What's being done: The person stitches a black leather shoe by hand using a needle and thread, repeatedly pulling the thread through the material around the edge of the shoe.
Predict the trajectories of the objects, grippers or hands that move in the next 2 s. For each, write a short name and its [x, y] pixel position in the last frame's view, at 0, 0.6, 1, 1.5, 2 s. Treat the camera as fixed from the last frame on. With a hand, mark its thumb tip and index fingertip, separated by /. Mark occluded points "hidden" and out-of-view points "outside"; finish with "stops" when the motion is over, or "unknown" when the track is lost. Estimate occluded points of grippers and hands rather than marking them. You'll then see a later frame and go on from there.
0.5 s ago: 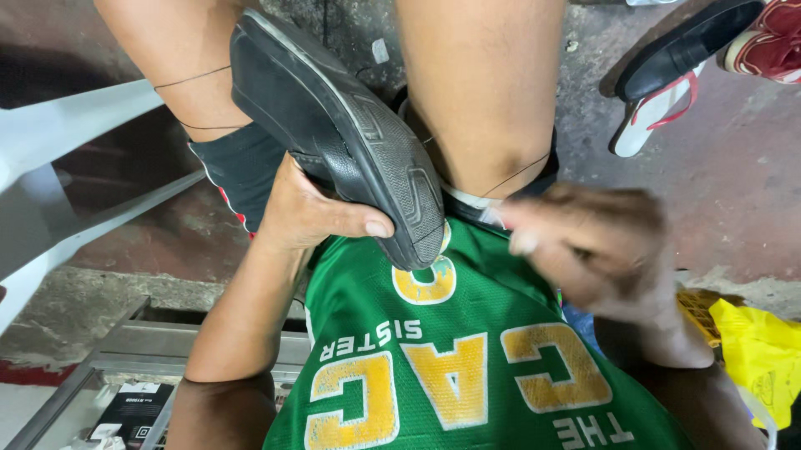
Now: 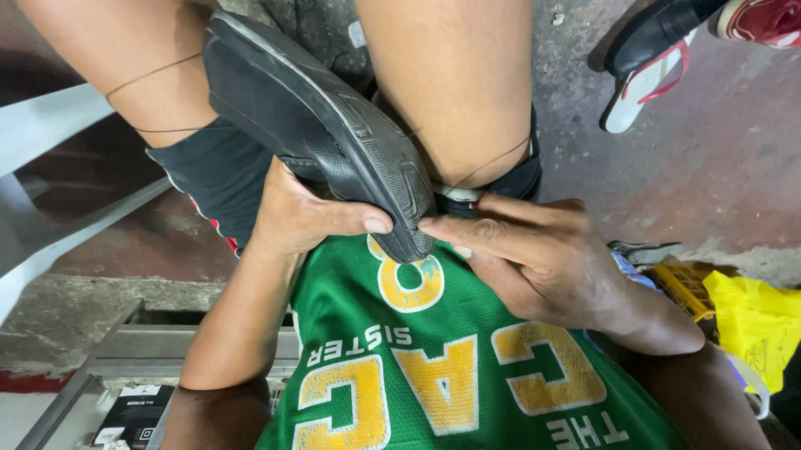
red-handled stitching awl: [463, 212] [473, 193] [459, 193] stops
left hand: [387, 224]/[375, 145] [410, 218]/[402, 180] [414, 220]/[403, 185] [413, 230]/[403, 185] [424, 221]/[412, 184]
right hand: [468, 245]/[434, 220] [479, 234]/[448, 200] [465, 221]/[439, 208] [471, 223]/[447, 204] [474, 230]/[455, 203]

